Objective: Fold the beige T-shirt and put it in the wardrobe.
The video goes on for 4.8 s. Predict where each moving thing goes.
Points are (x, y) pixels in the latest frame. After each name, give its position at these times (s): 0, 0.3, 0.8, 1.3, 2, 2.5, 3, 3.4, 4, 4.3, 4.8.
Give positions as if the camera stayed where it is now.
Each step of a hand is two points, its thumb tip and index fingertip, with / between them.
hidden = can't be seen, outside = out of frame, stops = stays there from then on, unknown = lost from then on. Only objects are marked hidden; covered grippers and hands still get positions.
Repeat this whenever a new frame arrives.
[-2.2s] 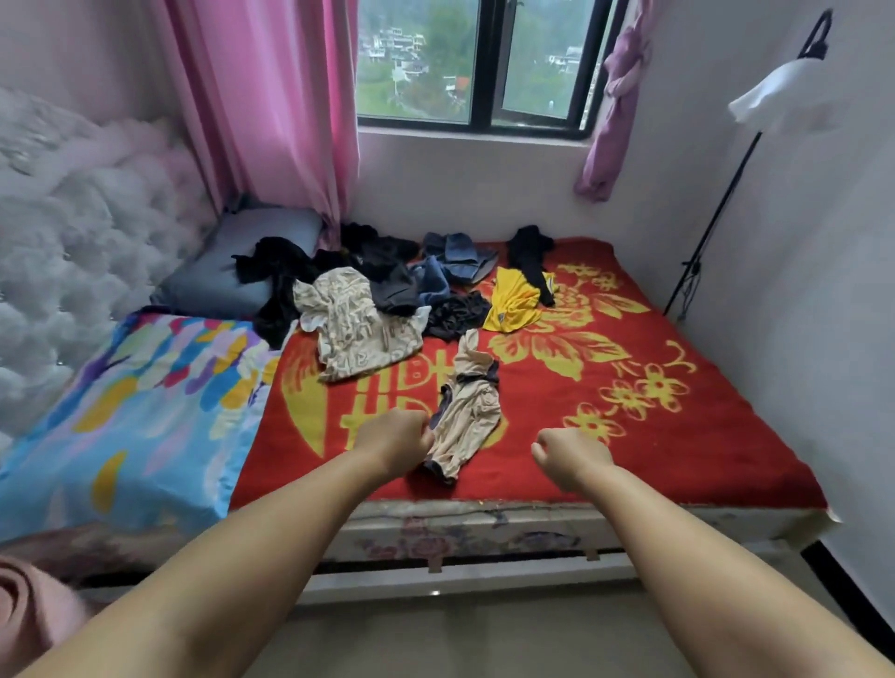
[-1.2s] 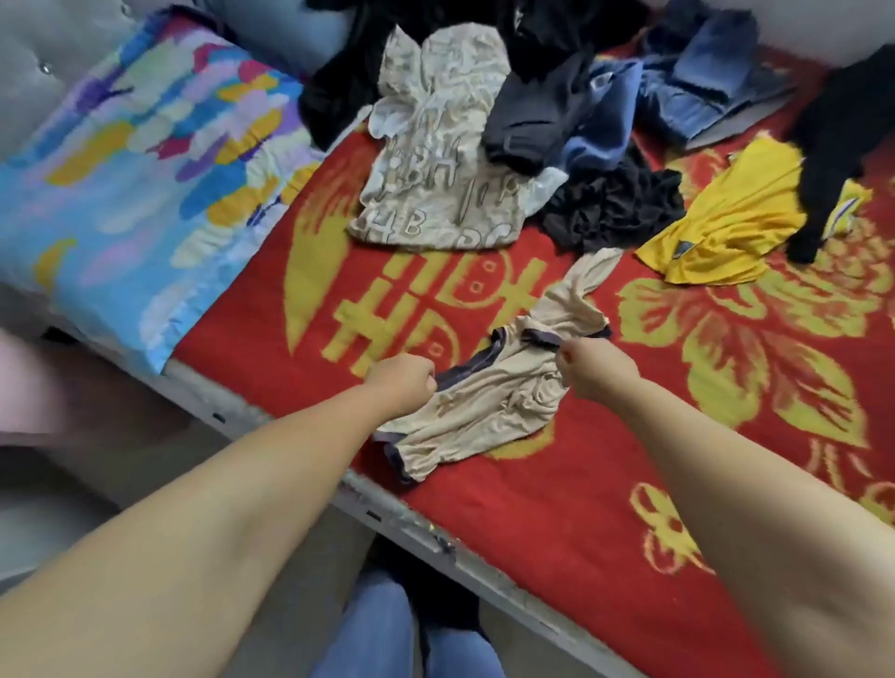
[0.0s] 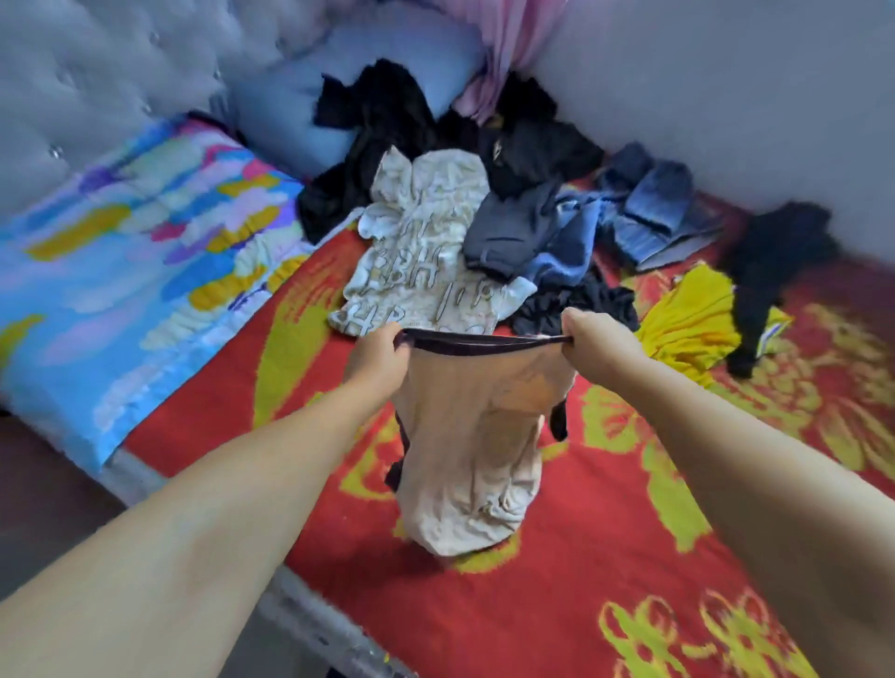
beige T-shirt with dark trim: (470, 436) (566, 323) (843, 186) (828, 261) outside (846, 277) (885, 318) (777, 297) (733, 339) (552, 454) (526, 483)
left hand: (405, 338)/(403, 347) (516, 140)/(513, 154) unknown
right hand: (574, 337)/(572, 334) (845, 155)/(849, 157) unknown

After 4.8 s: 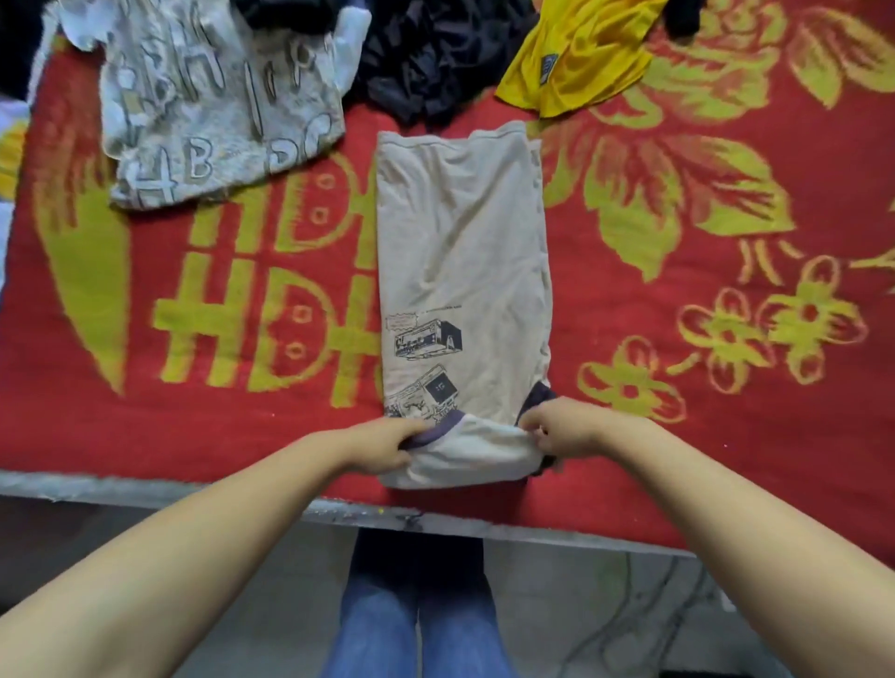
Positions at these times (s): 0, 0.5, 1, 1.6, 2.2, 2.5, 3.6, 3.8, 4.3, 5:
beige T-shirt with dark trim: (464, 308) (463, 292) (464, 289) (458, 294) (461, 280) (459, 284) (456, 285) (457, 287) (454, 286) (456, 253)
left hand: (400, 454)/(423, 446) (438, 386)/(426, 326) (396, 437)/(422, 394) (379, 338)/(388, 333) (448, 330)/(437, 287) (428, 334)/(415, 295) (366, 253)/(393, 246) (391, 225)/(381, 199) (380, 269)/(353, 236) (412, 264)/(435, 226)
right hand: (550, 438)/(543, 445) (503, 381)/(490, 345) (509, 423)/(478, 394) (516, 322)/(493, 318) (474, 325)/(476, 286) (485, 327)/(487, 291) (511, 239)/(493, 229) (496, 220)/(497, 193) (528, 265)/(538, 232) (488, 255)/(463, 224)

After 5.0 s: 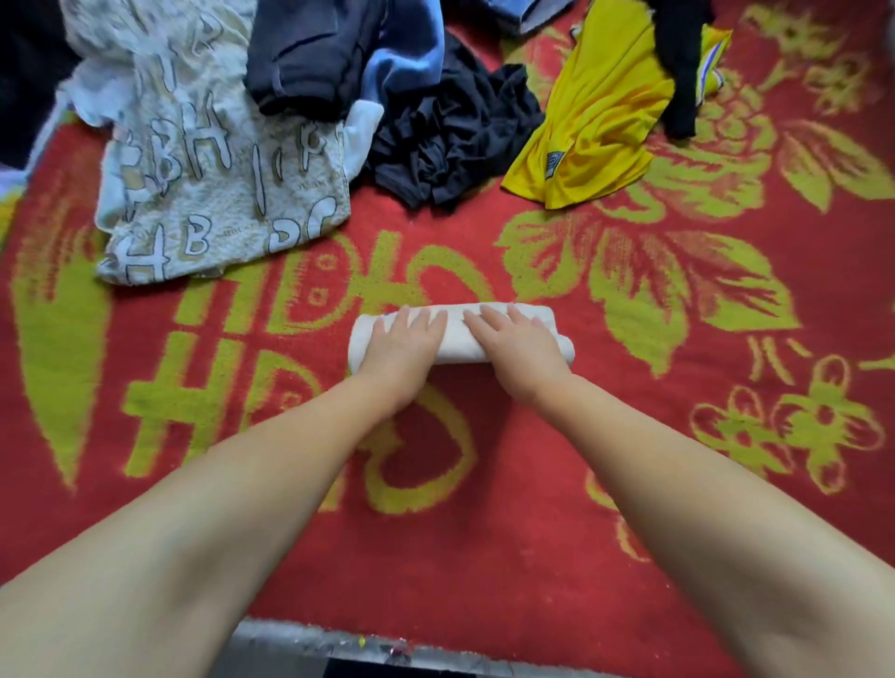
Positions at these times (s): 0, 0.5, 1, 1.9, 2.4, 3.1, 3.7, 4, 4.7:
beige T-shirt with dark trim: (460, 334) (311, 107) outside hidden hidden outside outside outside outside
left hand: (411, 345)/(439, 303) (177, 140)/(236, 13) unknown
right hand: (496, 339)/(469, 303) (414, 123)/(311, 6) unknown

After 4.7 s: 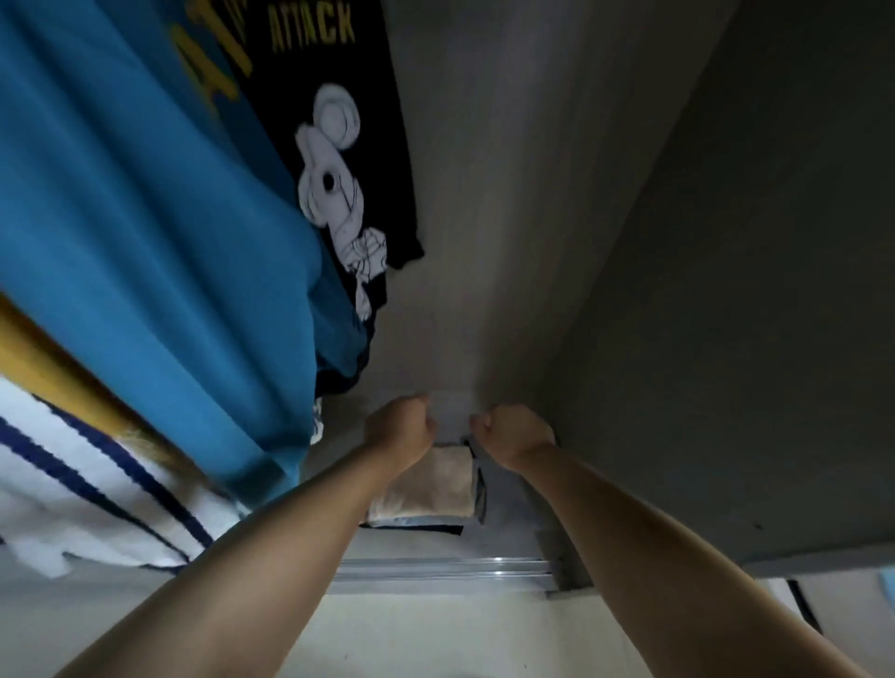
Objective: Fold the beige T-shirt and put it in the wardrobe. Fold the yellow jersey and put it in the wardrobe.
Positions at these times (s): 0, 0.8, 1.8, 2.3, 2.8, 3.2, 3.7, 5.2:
left hand: (425, 416)/(426, 403) (699, 504)/(671, 522) unknown
right hand: (472, 413)/(490, 424) (858, 581)/(853, 607) unknown

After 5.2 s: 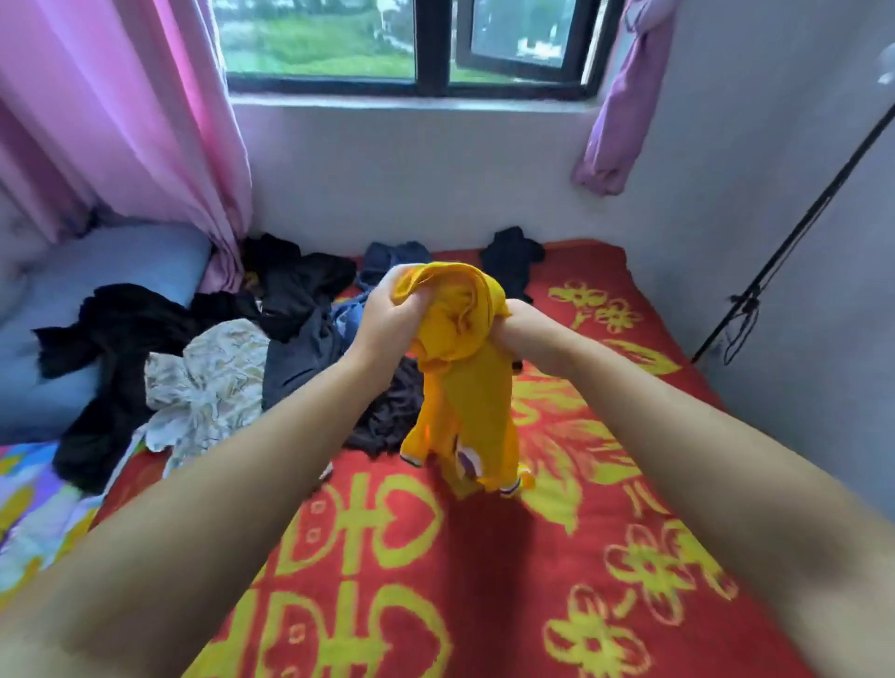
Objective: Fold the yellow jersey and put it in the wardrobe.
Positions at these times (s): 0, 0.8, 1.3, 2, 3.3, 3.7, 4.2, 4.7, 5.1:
yellow Lakers jersey: (461, 377) (440, 415) (464, 395) (446, 537) (459, 480) (456, 505) (451, 473) (436, 440) (450, 457)
left hand: (437, 284)/(440, 276) (425, 296)/(426, 314) (446, 326)/(486, 358) (338, 473)/(355, 479) (251, 407)/(259, 430) (209, 447)/(271, 419) (347, 364)/(369, 374) (379, 317)/(363, 280) (303, 362)/(319, 328)
right hand: (470, 324)/(464, 337) (495, 426)/(487, 373) (485, 270)/(471, 296) (448, 614)/(495, 476) (616, 396)/(613, 427) (650, 578)/(559, 469) (515, 317)/(545, 325) (434, 351)/(387, 307) (470, 357)/(407, 297)

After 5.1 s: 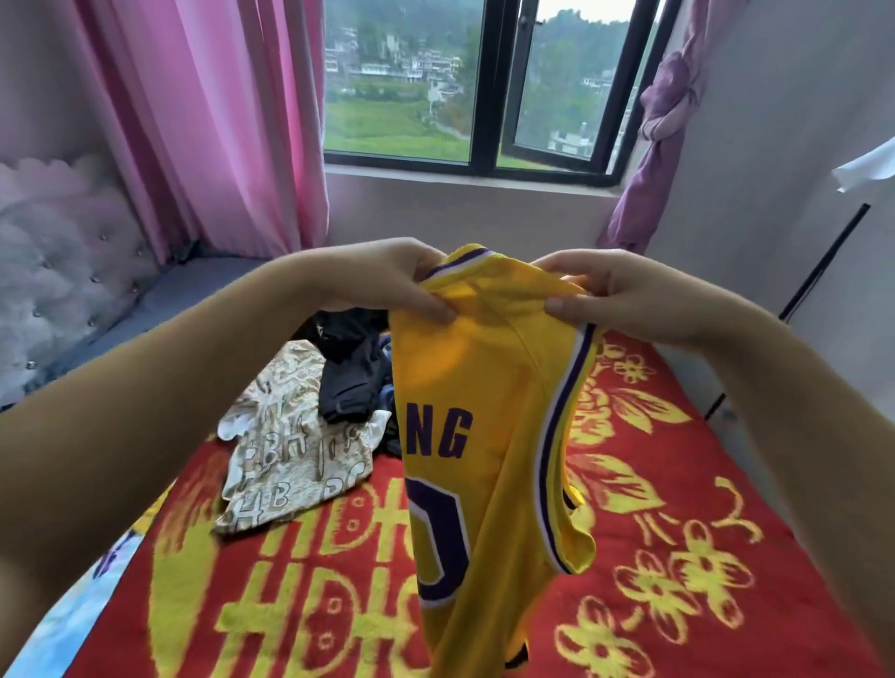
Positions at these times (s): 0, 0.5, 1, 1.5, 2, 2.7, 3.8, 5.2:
yellow Lakers jersey: (487, 454) (479, 414) (502, 358) (478, 543) (473, 524) (473, 526) (475, 554) (477, 582)
left hand: (453, 318)/(456, 307) (475, 243)/(472, 244) (491, 348)/(468, 337) outside (453, 586)/(446, 553) (431, 664)/(458, 623) (467, 628)/(458, 585) (428, 615)/(433, 622)
right hand: (545, 305)/(513, 287) (560, 252)/(549, 259) (554, 333)/(540, 337) outside (503, 578)/(502, 559) (517, 662)/(480, 633) (496, 631)/(493, 599) (529, 607)/(518, 623)

